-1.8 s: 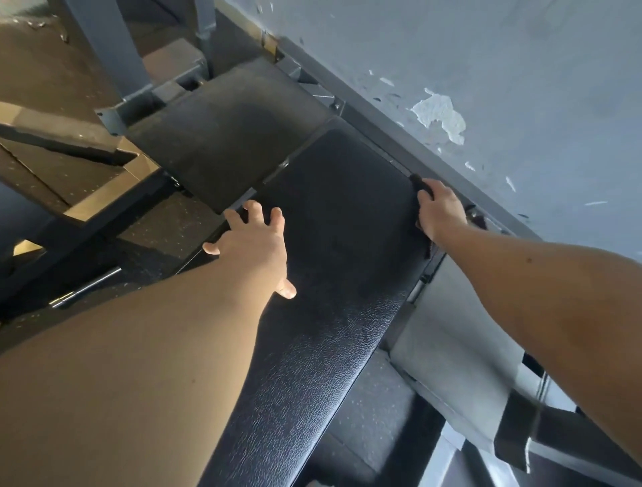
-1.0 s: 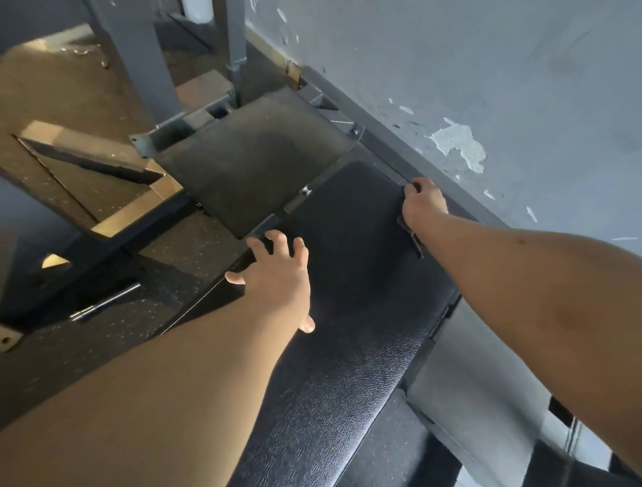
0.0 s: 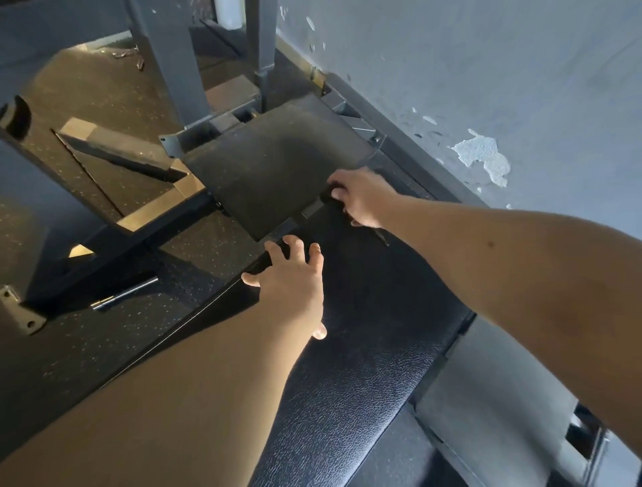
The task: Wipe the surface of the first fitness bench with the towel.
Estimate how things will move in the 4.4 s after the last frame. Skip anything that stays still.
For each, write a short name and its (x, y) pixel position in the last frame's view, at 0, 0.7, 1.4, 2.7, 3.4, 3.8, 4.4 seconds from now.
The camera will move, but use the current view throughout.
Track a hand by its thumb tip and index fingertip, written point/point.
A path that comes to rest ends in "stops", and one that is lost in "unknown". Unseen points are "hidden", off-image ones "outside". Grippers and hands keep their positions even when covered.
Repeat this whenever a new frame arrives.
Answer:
dark brown towel: (346, 201) (317, 213) (445, 263) (444, 348) (481, 296) (453, 333) (456, 327)
left hand: (323, 332)/(312, 242) (320, 335)/(310, 242) (321, 328)/(310, 258) (352, 434)/(359, 331) stops
right hand: (339, 188)/(332, 186) (319, 213)/(315, 210) (440, 287)/(442, 260) (443, 359)/(452, 337) (486, 303)/(494, 289) (464, 340)/(478, 317) (465, 332)/(476, 316)

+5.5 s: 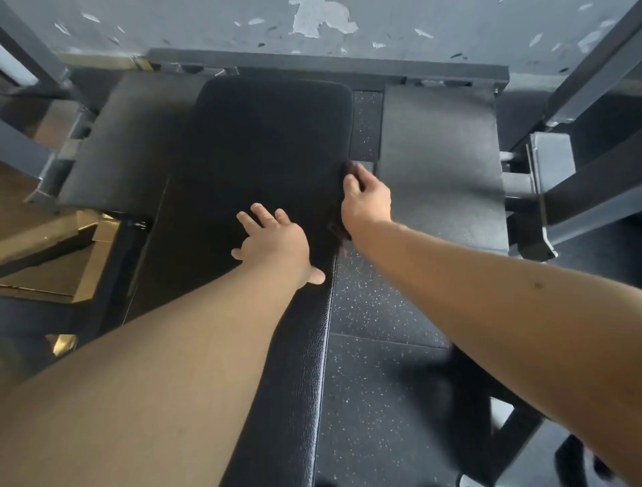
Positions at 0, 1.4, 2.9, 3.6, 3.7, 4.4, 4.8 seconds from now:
dark brown towel: (347, 186) (347, 257) (340, 309) (331, 437) (332, 417) (327, 417) outside
left hand: (320, 277)/(273, 204) (319, 345)/(290, 271) (315, 346)/(287, 270) outside/(269, 388) outside/(268, 386) outside/(267, 384) outside/(266, 390)
right hand: (351, 177)/(349, 164) (345, 260)/(344, 251) (342, 307)/(342, 303) (334, 419)/(331, 419) (335, 392)/(332, 392) (336, 412)/(334, 400) outside

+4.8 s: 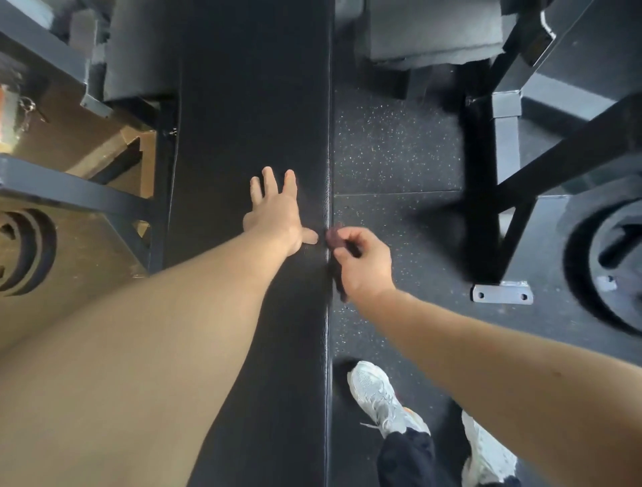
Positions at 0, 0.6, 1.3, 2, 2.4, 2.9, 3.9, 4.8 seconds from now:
dark brown towel: (336, 249) (335, 265) (332, 286) (340, 385) (332, 285) (293, 217) (233, 325) (332, 349)
left hand: (314, 236)/(288, 171) (315, 304)/(281, 241) (317, 303)/(280, 238) (305, 410)/(279, 342) (301, 412)/(278, 345) (263, 376)/(253, 339) (200, 402)/(192, 371) (290, 450)/(287, 425)
right hand: (336, 247)/(333, 238) (341, 277)/(336, 265) (345, 299)/(335, 288) (345, 386)/(338, 386) (338, 293)/(325, 285) (288, 226)/(278, 205) (243, 351)/(207, 354) (343, 345)/(328, 349)

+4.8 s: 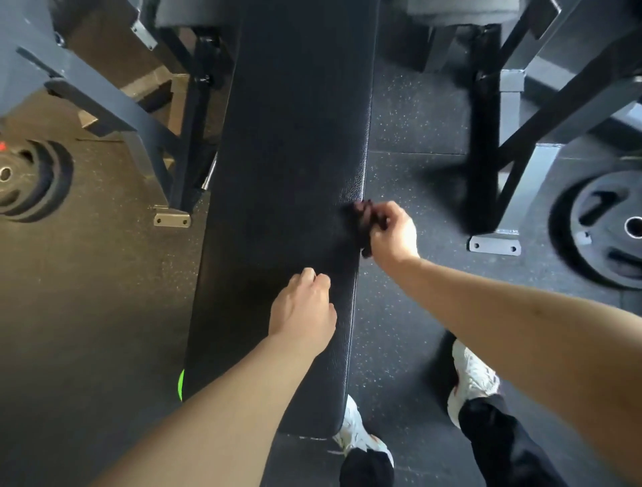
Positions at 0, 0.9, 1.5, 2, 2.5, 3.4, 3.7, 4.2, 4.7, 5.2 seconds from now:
dark brown towel: (368, 223) (363, 289) (362, 312) (358, 387) (338, 439) (327, 451) (326, 450) (329, 433) (305, 436) (233, 419)
left hand: (330, 294)/(326, 279) (329, 345)/(333, 323) (328, 356)/(334, 316) (313, 407)/(324, 371) (283, 425)/(312, 390) (254, 449)/(277, 412) (259, 430)/(279, 408) (244, 425)/(247, 421) (212, 429)/(215, 421) (189, 421)/(190, 407)
right hand: (376, 223)/(367, 219) (369, 301)/(356, 292) (375, 321)/(356, 312) (372, 394)/(355, 389) (353, 436)/(346, 431) (328, 451)/(336, 442) (328, 445)/(336, 450) (316, 426)/(305, 429) (289, 437)/(280, 429) (215, 424)/(210, 424)

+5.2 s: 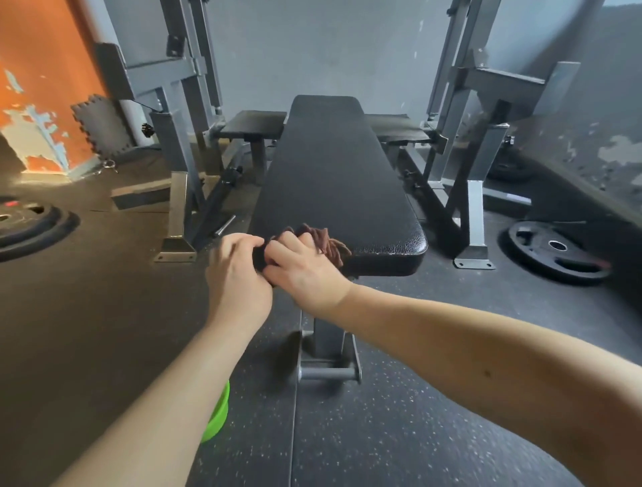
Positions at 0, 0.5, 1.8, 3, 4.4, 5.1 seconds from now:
dark brown towel: (313, 246) (338, 248) (424, 259) (306, 250) hidden outside
left hand: (248, 275)/(259, 246) (236, 282)/(239, 242) (280, 287)/(278, 253) (225, 275)/(215, 247) unknown
right hand: (284, 270)/(276, 275) (307, 274)/(295, 278) (405, 280)/(388, 277) (276, 276)/(263, 269) unknown

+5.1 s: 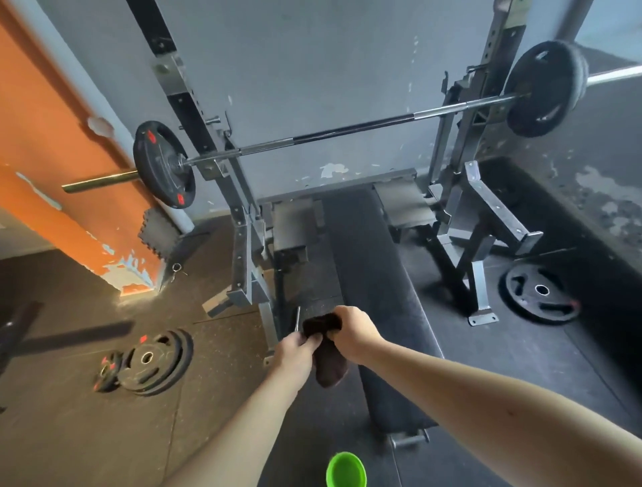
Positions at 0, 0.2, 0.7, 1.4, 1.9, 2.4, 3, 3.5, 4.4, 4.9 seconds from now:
dark brown towel: (327, 346) (303, 313) (263, 250) (305, 225) (317, 217) (317, 210) (321, 203) (324, 213) (320, 206) (324, 215)
left hand: (320, 335)/(323, 338) (296, 297)/(298, 302) (269, 230)/(270, 244) (303, 219)/(296, 225) (317, 214)/(316, 216) (319, 210)/(316, 210) (321, 205)/(322, 207) (321, 210)/(324, 212) (319, 202)/(319, 206) (321, 210)/(324, 218)
right hand: (334, 332)/(330, 329) (307, 300)/(315, 299) (273, 249)/(271, 242) (312, 225)/(305, 216) (324, 220)/(318, 214) (328, 219)/(323, 215) (329, 220)/(323, 217) (331, 222)/(327, 221) (329, 221)/(328, 220) (327, 218)/(328, 219)

